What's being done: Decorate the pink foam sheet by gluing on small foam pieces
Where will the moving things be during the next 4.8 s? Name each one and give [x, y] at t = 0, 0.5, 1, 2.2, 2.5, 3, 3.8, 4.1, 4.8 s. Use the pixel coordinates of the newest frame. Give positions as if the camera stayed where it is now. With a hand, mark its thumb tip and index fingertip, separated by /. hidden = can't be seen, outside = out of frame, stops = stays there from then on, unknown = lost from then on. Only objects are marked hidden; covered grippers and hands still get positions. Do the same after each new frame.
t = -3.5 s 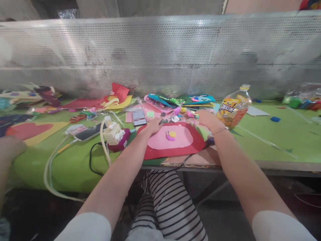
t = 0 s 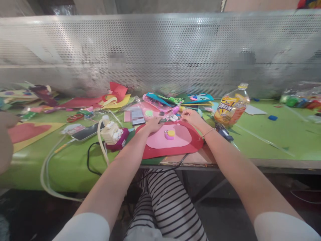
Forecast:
left hand: [163, 124]/[163, 119] [163, 123]/[163, 118] [163, 123]/[162, 118] [163, 124]/[163, 118] [164, 123]/[169, 113] [163, 123]/[164, 117] [171, 123]/[172, 114] [174, 123]/[174, 115] [170, 120]/[172, 121]
right hand: [181, 117]/[183, 117] [183, 116]/[186, 113] [184, 118]/[183, 118] [183, 116]/[184, 118] [182, 114]/[185, 117] [188, 112]/[185, 114] [187, 119]/[184, 115] [185, 118]/[183, 114] [190, 102]/[184, 107]

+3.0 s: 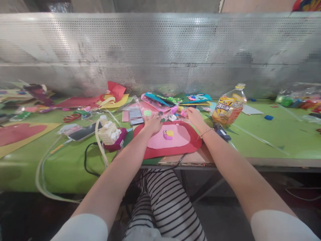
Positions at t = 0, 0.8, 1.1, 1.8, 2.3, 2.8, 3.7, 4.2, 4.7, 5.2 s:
thin pink stick tool: [186, 112] hidden hidden [182, 113] stops
left hand: [162, 123]/[163, 117] [169, 123]/[171, 114] [173, 123]/[173, 115] [168, 120]/[170, 121] [169, 121]/[171, 117] [170, 121]/[171, 113] [171, 120]/[173, 114] [171, 120]/[173, 115] [172, 120]/[174, 115] [169, 120]/[170, 115]
right hand: [186, 112]/[184, 114] [185, 119]/[182, 115] [184, 118]/[181, 114] [188, 102]/[183, 107] [181, 109]/[181, 113] [181, 111]/[180, 113] [181, 111]/[179, 110] [183, 108]/[181, 107] stops

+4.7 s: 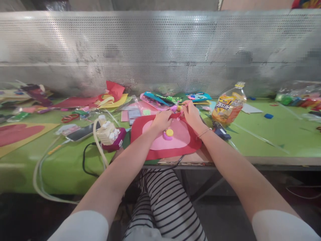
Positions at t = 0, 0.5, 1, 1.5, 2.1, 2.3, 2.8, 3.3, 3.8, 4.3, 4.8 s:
small pink foam piece: [178, 119] [176, 120] [174, 119] stops
left hand: [171, 120]/[173, 114] [168, 120]/[170, 114] [165, 118]/[166, 117] [164, 118]/[165, 116] [169, 119]/[165, 115] stops
right hand: [183, 107]/[182, 106] [182, 106]/[181, 108] [180, 112]/[177, 114] [180, 108]/[178, 112] [179, 111]/[178, 111] [179, 112]/[177, 111] [179, 113]/[176, 113] [180, 115]/[176, 115] [181, 114]/[177, 114] [181, 114]/[177, 114] [181, 110]/[178, 111]

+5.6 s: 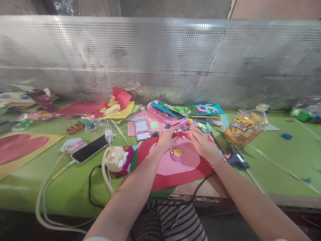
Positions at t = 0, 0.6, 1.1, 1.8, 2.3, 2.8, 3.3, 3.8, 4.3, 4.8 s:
right hand: [191, 135]/[184, 134] [192, 135]/[187, 137] [192, 134]/[191, 134] [191, 136]/[189, 135] [193, 135]/[191, 135] [193, 136]/[191, 136] [194, 136]/[192, 136] [195, 136]/[192, 136] stops

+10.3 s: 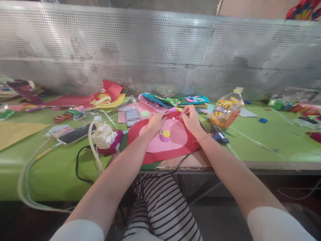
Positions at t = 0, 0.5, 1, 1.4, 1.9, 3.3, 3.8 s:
right hand: [184, 115]/[184, 112] [184, 114]/[185, 112] [184, 114]/[185, 111] [181, 116]/[182, 113] [179, 118]/[178, 115] [182, 111]/[182, 110] [182, 114]/[181, 113]

